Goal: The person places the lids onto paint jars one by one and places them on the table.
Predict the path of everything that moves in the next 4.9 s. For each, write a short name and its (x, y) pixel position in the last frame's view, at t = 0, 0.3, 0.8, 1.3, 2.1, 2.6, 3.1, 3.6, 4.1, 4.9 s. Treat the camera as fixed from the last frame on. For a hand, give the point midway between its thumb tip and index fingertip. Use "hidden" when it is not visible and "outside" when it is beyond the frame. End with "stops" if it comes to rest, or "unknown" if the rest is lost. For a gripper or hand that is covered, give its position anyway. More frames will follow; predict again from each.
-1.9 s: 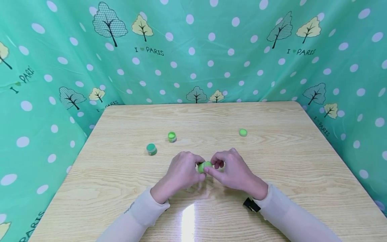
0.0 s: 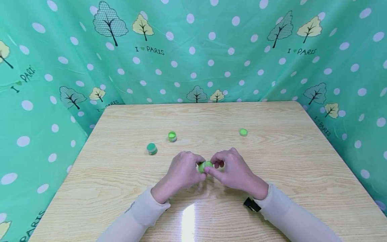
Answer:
light green paint jar: (201, 168) (201, 168) (202, 168) (202, 168) (197, 163) (182, 157) (171, 152) (170, 155) stops
light green jar lid: (209, 165) (209, 165) (209, 165) (208, 164) (202, 160) (185, 154) (172, 150) (171, 152) stops
left hand: (204, 171) (203, 171) (203, 171) (203, 171) (199, 166) (183, 160) (170, 151) (164, 155) (167, 146) (169, 135)
right hand: (206, 171) (206, 171) (207, 172) (206, 170) (209, 161) (214, 159) (217, 160) (218, 160) (219, 159) (223, 156)

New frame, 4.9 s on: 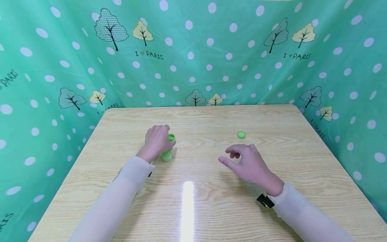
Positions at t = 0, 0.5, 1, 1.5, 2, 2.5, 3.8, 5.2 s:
bright green paint jar: (172, 138) (173, 138) (172, 138) (172, 138) (174, 137) (177, 138) (192, 152) (196, 159)
left hand: (168, 138) (169, 141) (168, 142) (168, 142) (171, 139) (175, 142) (188, 157) (192, 164)
right hand: (220, 158) (224, 156) (227, 153) (228, 152) (228, 151) (230, 150) (236, 139) (238, 133)

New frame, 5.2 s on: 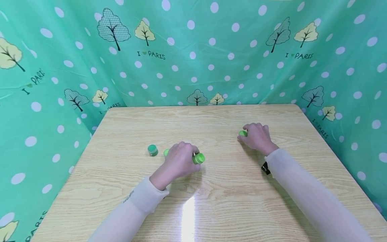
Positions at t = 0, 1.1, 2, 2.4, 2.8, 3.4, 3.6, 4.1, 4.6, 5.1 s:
bright green paint jar: (199, 159) (201, 160) (203, 160) (204, 160) (204, 161) (205, 160) stops
bright green jar lid: (243, 134) (241, 134) (239, 136) (236, 138) (233, 140) (228, 144) (226, 146) (223, 149) (219, 153) (216, 156)
left hand: (195, 164) (197, 167) (199, 165) (199, 166) (199, 167) (200, 167) (201, 167) stops
right hand: (240, 133) (239, 134) (235, 136) (232, 138) (229, 141) (224, 145) (223, 147) (219, 150) (215, 154) (213, 159)

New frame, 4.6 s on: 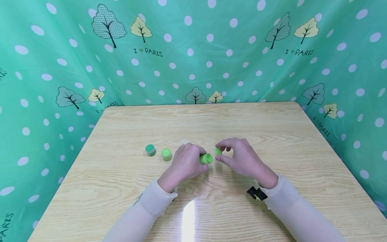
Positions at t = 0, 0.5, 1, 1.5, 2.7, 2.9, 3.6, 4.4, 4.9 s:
bright green jar lid: (218, 152) (215, 155) (213, 158) (211, 159) (211, 160) (211, 160) (211, 159) (211, 157) (210, 160)
right hand: (214, 153) (211, 158) (209, 160) (208, 162) (207, 162) (208, 161) (207, 163) (209, 164) (211, 165)

